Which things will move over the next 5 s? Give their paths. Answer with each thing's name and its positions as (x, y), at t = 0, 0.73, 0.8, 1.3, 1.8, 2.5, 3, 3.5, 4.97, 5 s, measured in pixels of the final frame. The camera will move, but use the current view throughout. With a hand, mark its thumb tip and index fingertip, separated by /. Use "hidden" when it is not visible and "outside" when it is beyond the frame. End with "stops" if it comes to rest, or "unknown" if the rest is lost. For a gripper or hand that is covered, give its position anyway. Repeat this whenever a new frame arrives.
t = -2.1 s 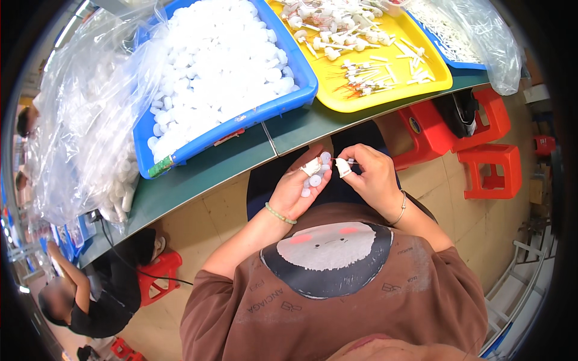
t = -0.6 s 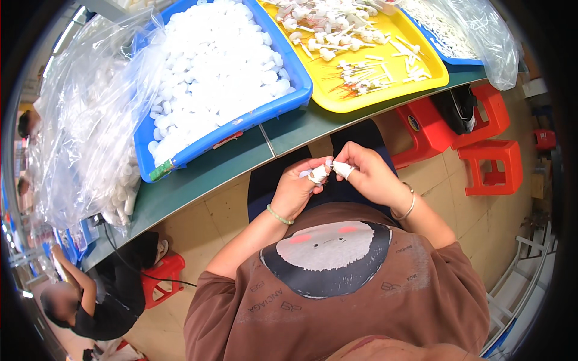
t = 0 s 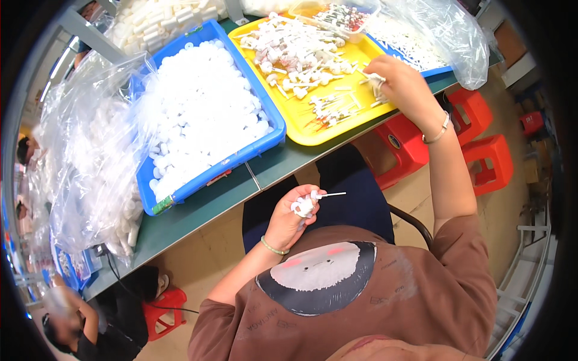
handful of white plastic caps: (303, 209) (292, 209) (291, 210) (291, 202) (299, 210) (300, 208) (299, 209) (298, 212) (294, 201) (293, 200)
round white plastic cap: (314, 195) (297, 187) (297, 187) (303, 188) (307, 54) hidden hidden hidden hidden hidden
thin white wired stem: (331, 194) (315, 185) (314, 186) (312, 186) (321, 56) hidden hidden hidden hidden hidden
thin white wired stem: hidden hidden hidden hidden hidden hidden (337, 92) (330, 190) (321, 189) (320, 188)
short white tube sleeve: (366, 74) (333, 183) (331, 184) (316, 185) hidden hidden hidden hidden hidden hidden
left hand: (313, 201)/(316, 192) (293, 193)/(297, 181) (294, 193)/(297, 182) (303, 195)/(304, 183) (296, 189)/(305, 178) (296, 187)/(309, 184) (295, 186)/(311, 184) (296, 190)/(306, 181) (309, 198)/(310, 183) (308, 198)/(309, 182)
right hand: (379, 78)/(371, 71) (341, 188)/(332, 177) (340, 189)/(330, 179) (328, 191)/(322, 175) (339, 67)/(333, 58) (339, 97)/(335, 94) (342, 102)/(338, 89) (321, 195)/(326, 188) stops

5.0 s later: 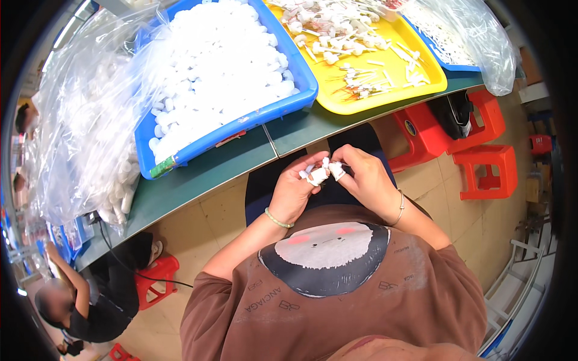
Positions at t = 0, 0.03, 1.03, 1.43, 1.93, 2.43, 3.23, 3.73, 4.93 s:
handful of white plastic caps: (306, 173) (306, 172) (308, 179) (305, 172) (302, 170) (300, 173) (301, 172) (301, 173) (310, 187)
round white plastic cap: (325, 162) (324, 162) (328, 172) (319, 165) (314, 163) (311, 159) (318, 161) (319, 159) hidden
short white tube sleeve: hidden hidden hidden hidden (395, 60) (363, 144) (335, 163) (331, 161) hidden
left hand: (324, 172)/(325, 156) (323, 171)/(324, 156) (327, 181)/(328, 166) (319, 173)/(319, 160) (313, 171)/(313, 156) (307, 169)/(309, 152) (320, 171)/(319, 152) (321, 169)/(319, 149) (314, 167)/(327, 161)
right hand: (336, 173)/(340, 163) (337, 172)/(341, 163) (334, 183)/(337, 172) (397, 75)/(404, 74) (400, 63)/(401, 60) (372, 148)/(369, 138) (344, 176)/(341, 157) (337, 165)/(339, 155) (371, 74)/(359, 67)

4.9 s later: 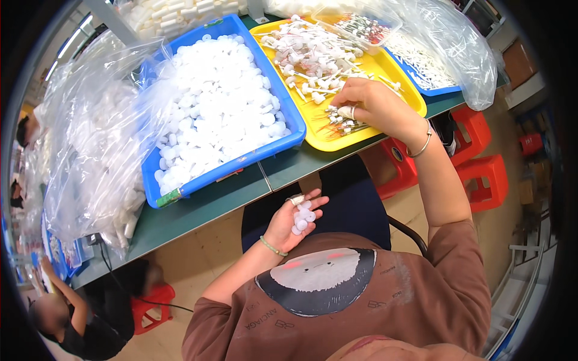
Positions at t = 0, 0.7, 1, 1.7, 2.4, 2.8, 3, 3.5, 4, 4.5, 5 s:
handful of white plastic caps: (303, 218) (300, 214) (299, 215) (297, 216) (302, 203) (298, 206) (299, 209) (295, 217) (292, 215) (291, 209) (294, 207)
round white plastic cap: hidden (306, 201) (307, 194) (306, 189) (315, 192) (313, 197) (314, 199) (304, 195) (299, 193) (303, 195) (307, 191)
thin white wired stem: hidden (336, 166) (325, 195) (315, 192) (320, 194) (318, 198) (318, 202) (323, 194) (320, 191) (320, 195) (313, 192)
short white tube sleeve: hidden hidden hidden hidden hidden hidden hidden (356, 98) (344, 181) (333, 194) hidden
left hand: (305, 198)/(317, 192) (298, 197)/(313, 189) (299, 195)/(309, 187) (296, 194)/(302, 184) (312, 199)/(315, 186) (312, 203)/(313, 191) (313, 205)/(315, 194) (300, 199)/(303, 187) (292, 197)/(298, 184) (299, 201)/(301, 190) (305, 196)/(307, 183)
right hand: (354, 109)/(342, 103) (357, 172)/(344, 157) (334, 202)/(324, 192) (332, 207)/(318, 191) (324, 198)/(323, 193) (322, 205)/(321, 201) (324, 208)/(324, 202) (370, 97)/(365, 93) (357, 182)/(350, 174) (342, 201)/(337, 192) (327, 199)/(321, 191)

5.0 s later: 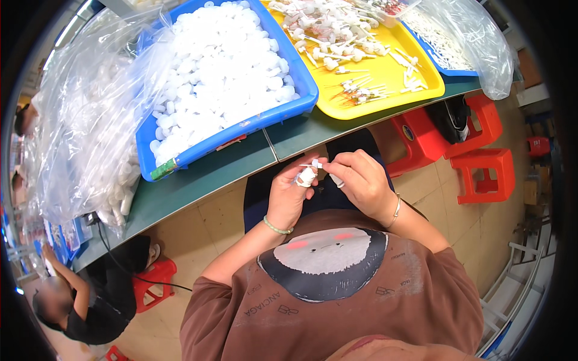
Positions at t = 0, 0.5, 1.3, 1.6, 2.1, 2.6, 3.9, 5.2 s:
thin white wired stem: hidden hidden hidden (329, 68) (360, 63) (330, 159) (323, 160) (332, 173)
left hand: (313, 169)/(315, 155) (307, 166)/(316, 153) (296, 166)/(307, 157) (299, 167)/(309, 158) (303, 169)/(312, 152) (296, 165)/(308, 157) (302, 165)/(312, 154) (313, 172)/(315, 160)
right hand: (337, 173)/(331, 163) (383, 67)/(383, 56) (353, 74)/(351, 70) (345, 71)/(345, 68) (375, 69)/(368, 57) (349, 173)/(333, 155) (335, 170)/(329, 159) (375, 139)/(379, 124)

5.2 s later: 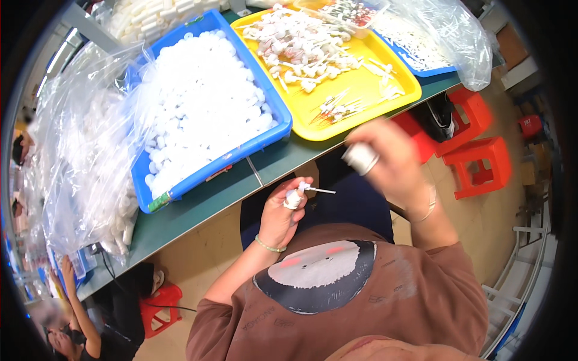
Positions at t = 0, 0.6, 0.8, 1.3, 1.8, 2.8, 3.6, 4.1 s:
thin white wired stem: hidden hidden hidden hidden hidden hidden (340, 113) (320, 187)
left hand: (301, 191)/(302, 179) (298, 190)/(300, 177) (298, 191)/(300, 178) (292, 190)/(294, 175) (304, 192)/(301, 174) (295, 187)/(305, 179) (289, 186)/(300, 172) (288, 186)/(300, 171)
right hand: (354, 154)/(357, 139) (370, 72)/(370, 70) (370, 71)/(367, 64) (341, 186)/(333, 177) (327, 189)/(321, 173) (358, 95)/(341, 86) (353, 124)/(346, 109) (334, 194)/(329, 184)

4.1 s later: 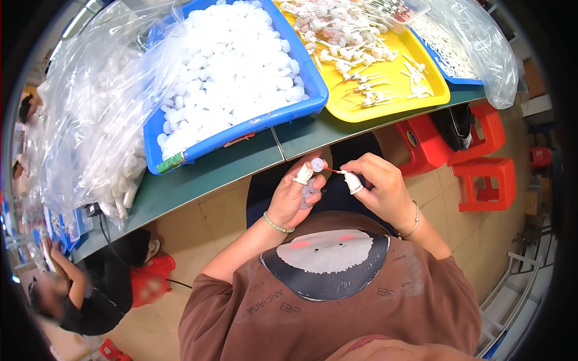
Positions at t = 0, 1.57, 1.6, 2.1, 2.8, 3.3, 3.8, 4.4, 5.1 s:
handful of white plastic caps: (307, 192) (311, 184) (311, 184) (309, 184) (304, 185) (304, 186) (315, 181) (306, 189) (310, 184)
round white plastic cap: (318, 164) (320, 168) (320, 169) (320, 166) (312, 163) (315, 163) (325, 165) outside hidden
thin white wired stem: (340, 171) (325, 170) (325, 170) (336, 169) (331, 165) (327, 167) (333, 168) (371, 4) hidden
left hand: (305, 166)/(319, 153) (319, 172)/(322, 162) (319, 173)/(322, 162) (317, 171)/(320, 162) (308, 167)/(312, 157) (312, 170)/(314, 159) (323, 172)/(326, 162) (310, 172)/(314, 166) (308, 168)/(323, 161)
right hand: (352, 180)/(350, 169) (331, 175)/(332, 171) (331, 174)/(331, 170) (419, 78)/(418, 73) (366, 161)/(365, 151) (350, 173)/(345, 161) (343, 176)/(343, 174) (399, 32)/(388, 9) (380, 85)/(372, 79)

